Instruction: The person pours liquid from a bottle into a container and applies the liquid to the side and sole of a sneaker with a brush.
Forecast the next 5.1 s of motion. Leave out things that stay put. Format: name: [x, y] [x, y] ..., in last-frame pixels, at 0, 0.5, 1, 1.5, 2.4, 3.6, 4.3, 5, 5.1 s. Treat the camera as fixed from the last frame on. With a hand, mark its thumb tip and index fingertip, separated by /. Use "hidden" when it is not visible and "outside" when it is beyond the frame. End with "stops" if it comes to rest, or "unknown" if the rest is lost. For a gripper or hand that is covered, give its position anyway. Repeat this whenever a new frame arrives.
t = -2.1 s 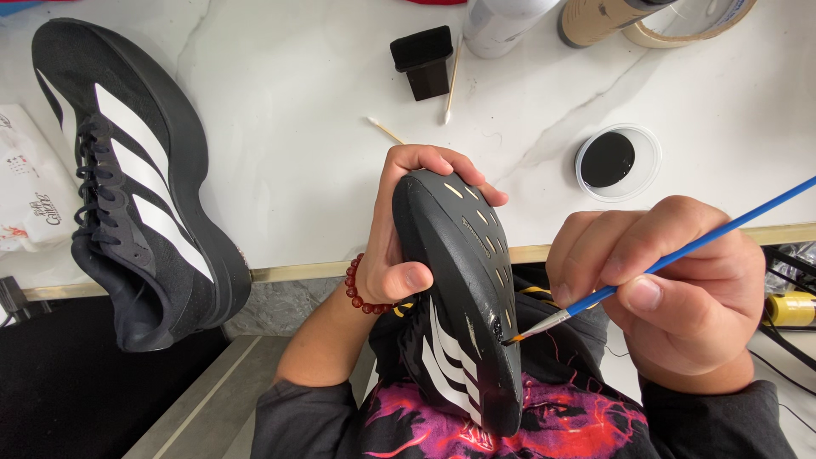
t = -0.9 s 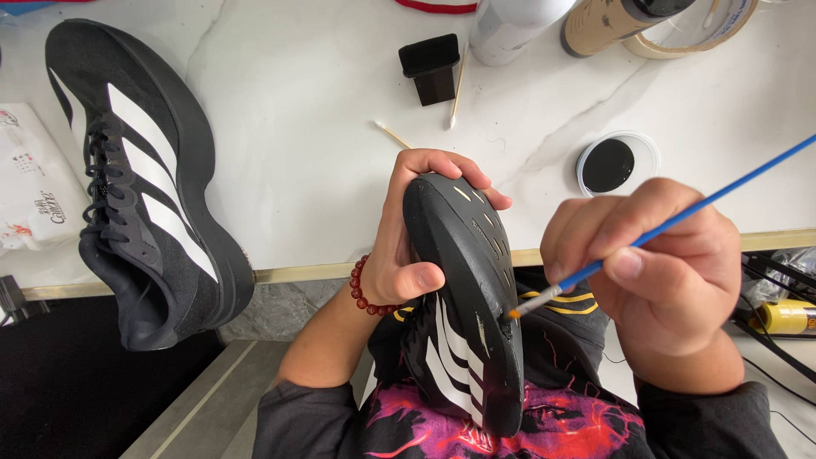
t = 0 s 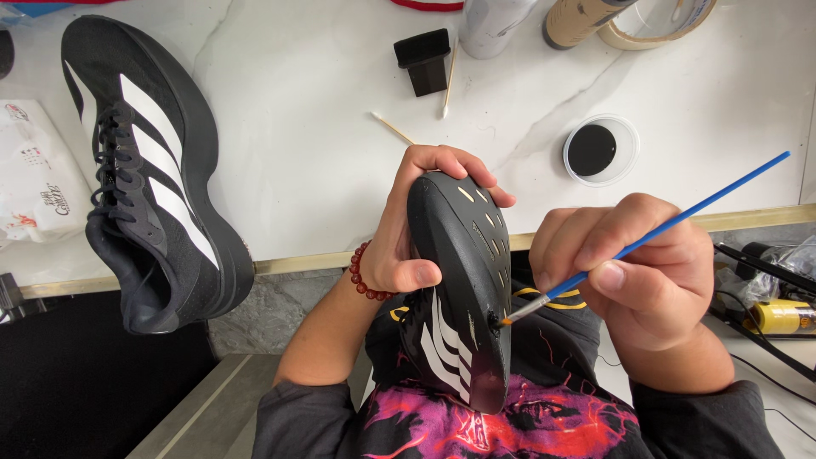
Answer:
blue-handled paintbrush: [644, 238] [638, 220] [647, 224] [637, 229] [663, 249] [663, 256] [654, 245] [657, 250] [660, 256]
right hand: [608, 272]/[596, 265] [604, 249]/[592, 244] [616, 252]/[602, 242] [600, 259]/[590, 261] [628, 275]/[617, 264] [615, 287]/[606, 281] [616, 273]/[605, 265] [626, 273]/[616, 266] [630, 277]/[619, 269]

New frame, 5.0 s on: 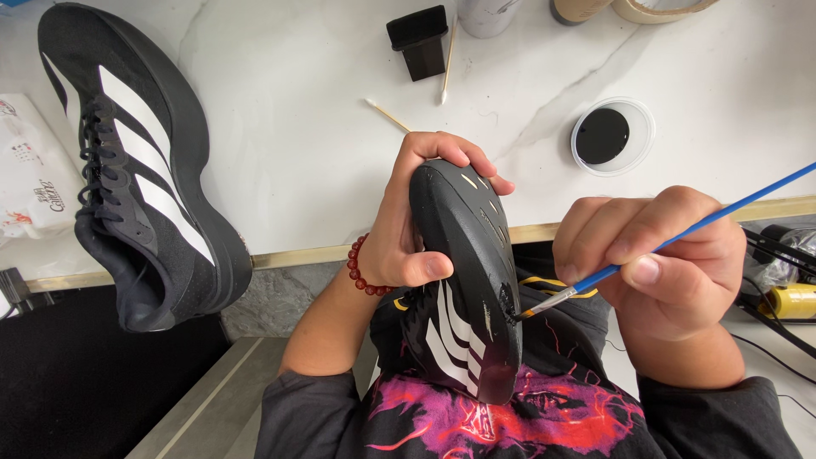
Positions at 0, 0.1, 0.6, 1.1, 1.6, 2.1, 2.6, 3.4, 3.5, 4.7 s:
blue-handled paintbrush: [671, 240] [673, 246] [670, 247] [666, 235] [673, 244] [675, 231] [670, 224] [653, 229] [659, 214] [657, 231]
left hand: [451, 262]/[458, 162] [452, 262]/[458, 164] [449, 264]/[459, 160] [449, 262]/[459, 159] [449, 259]/[457, 164] [447, 258]/[458, 158] [424, 276]/[453, 163] stops
right hand: [636, 265]/[625, 257] [640, 268]/[629, 259] [635, 271]/[625, 261] [628, 266]/[617, 258] [624, 282]/[618, 271] [627, 265]/[617, 258] [627, 258]/[618, 246] [605, 266]/[597, 261] [611, 250]/[600, 244] [606, 271]/[598, 265]

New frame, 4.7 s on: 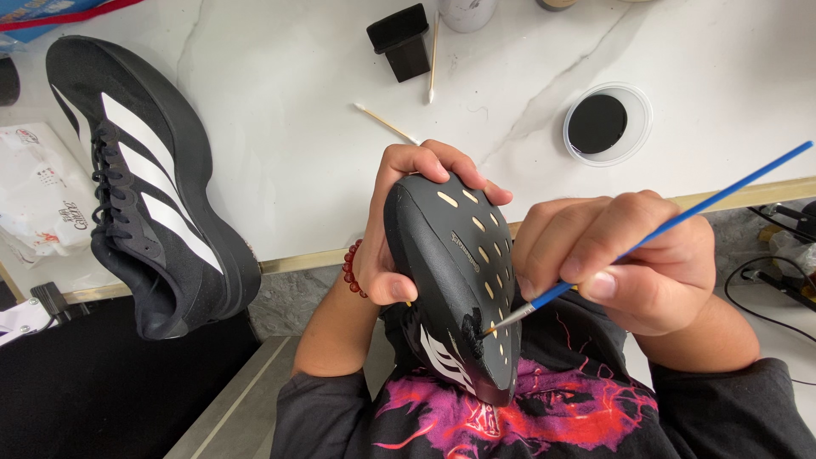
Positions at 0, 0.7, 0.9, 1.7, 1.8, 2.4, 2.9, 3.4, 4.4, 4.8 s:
black sneaker with white stripes: [454, 284] [490, 297] [510, 313] [509, 328] [509, 327] [509, 326] [513, 325] stops
blue-handled paintbrush: [645, 240] [680, 261] [684, 322] [658, 368] [658, 366] [668, 360] [672, 349] [667, 357] [676, 359] [682, 342]
left hand: [413, 291]/[442, 173] [432, 284]/[488, 161] [450, 297]/[523, 193] [455, 312]/[533, 209] [455, 311]/[533, 209] [456, 309]/[528, 215] [456, 305]/[532, 209] [454, 303]/[531, 214] [454, 306]/[535, 212] [461, 306]/[537, 215]
right hand: [594, 283]/[585, 276] [651, 275]/[641, 261] [633, 341]/[623, 326] [597, 388]/[591, 376] [598, 384]/[592, 373] [625, 377]/[621, 361] [623, 357]/[626, 344] [615, 364]/[606, 356] [629, 371]/[623, 359] [636, 349]/[645, 338]

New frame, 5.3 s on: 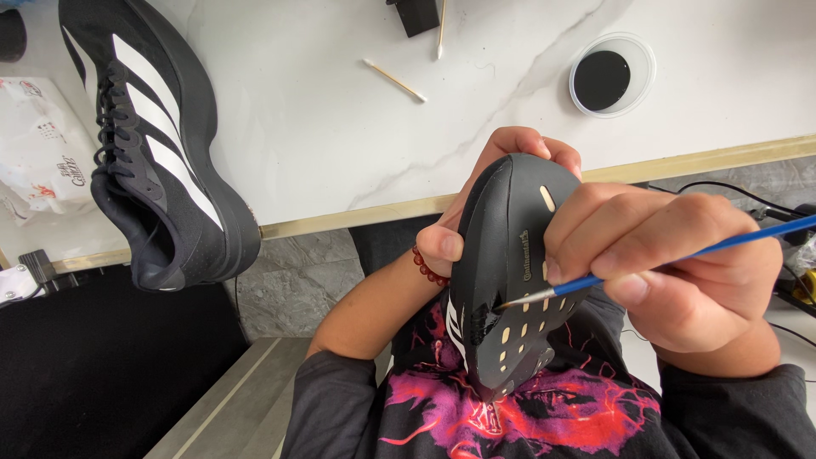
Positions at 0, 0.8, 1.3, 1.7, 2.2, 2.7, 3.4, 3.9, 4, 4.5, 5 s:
black sneaker with white stripes: [510, 273] [513, 274] [514, 278] [515, 280] [511, 281] [510, 283] [510, 285] [511, 290] [514, 292] [513, 301] [513, 304]
blue-handled paintbrush: [669, 260] [676, 230] [677, 237] [685, 258] [706, 229] [742, 255] [746, 199] [768, 187] [761, 181] [750, 147] [757, 133]
left hand: [453, 246]/[534, 162] [460, 249]/[535, 160] [460, 251]/[535, 160] [463, 255]/[538, 164] [484, 250]/[534, 150] [491, 260]/[513, 145] [491, 264]/[509, 138] [496, 270]/[510, 142] [499, 272]/[513, 145] [493, 278]/[510, 147] [489, 285]/[509, 150]
right hand: [620, 279]/[614, 265] [654, 237]/[651, 225] [643, 245]/[642, 234] [636, 278]/[631, 263] [674, 242]/[676, 232] [702, 267]/[695, 252] [705, 228]/[691, 213] [703, 223]/[687, 214] [690, 224]/[675, 223] [691, 186]/[673, 184] [696, 180]/[680, 175]

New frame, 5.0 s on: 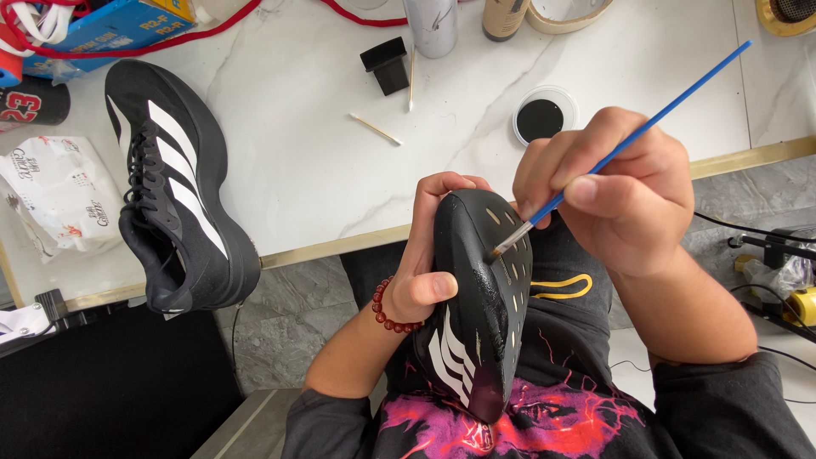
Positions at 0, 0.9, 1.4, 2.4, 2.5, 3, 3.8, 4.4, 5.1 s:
blue-handled paintbrush: [618, 150] [624, 193] [650, 158] [633, 160] [637, 142] [636, 146] [646, 147] [638, 166] [645, 157]
left hand: [452, 282]/[467, 181] [451, 289]/[470, 185] [454, 292]/[475, 189] [459, 296]/[479, 190] [458, 298]/[480, 191] [460, 300]/[482, 192] [456, 303]/[480, 196] [460, 301]/[480, 197] [481, 335]/[463, 223]
right hand: [589, 187]/[577, 184] [587, 240]/[575, 238] [601, 206]/[588, 199] [582, 216]/[569, 209] [590, 195]/[576, 188] [590, 194]/[580, 185] [597, 198]/[583, 194] [596, 213]/[581, 209] [615, 213]/[594, 210]

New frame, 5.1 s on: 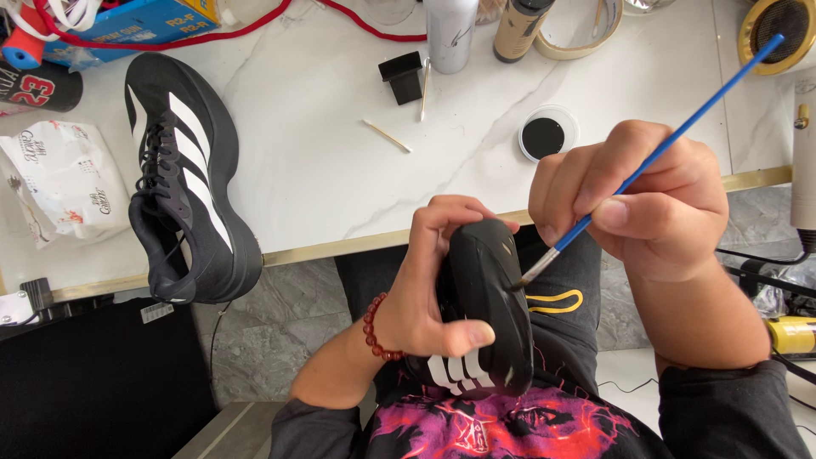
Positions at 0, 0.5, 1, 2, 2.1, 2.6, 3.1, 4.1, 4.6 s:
black sneaker with white stripes: [486, 310] [504, 331] [496, 330] [492, 331] [491, 332] [493, 334] [498, 338] stops
blue-handled paintbrush: [645, 163] [630, 172] [677, 302] [661, 354] [666, 345] [655, 252] [638, 178] [612, 168] [614, 167]
left hand: [486, 331]/[473, 224] [508, 371]/[487, 254] [505, 369]/[475, 257] [509, 376]/[466, 262] [508, 377]/[465, 263] [509, 378]/[467, 265] [512, 381]/[469, 268] [519, 389]/[475, 274] [516, 387]/[474, 273]
right hand: [617, 213]/[599, 210] [602, 234]/[584, 231] [650, 306]/[650, 285] [629, 331]/[633, 336] [643, 327]/[640, 333] [635, 269]/[627, 264] [607, 224]/[585, 218] [592, 206]/[575, 207] [591, 206]/[575, 207]

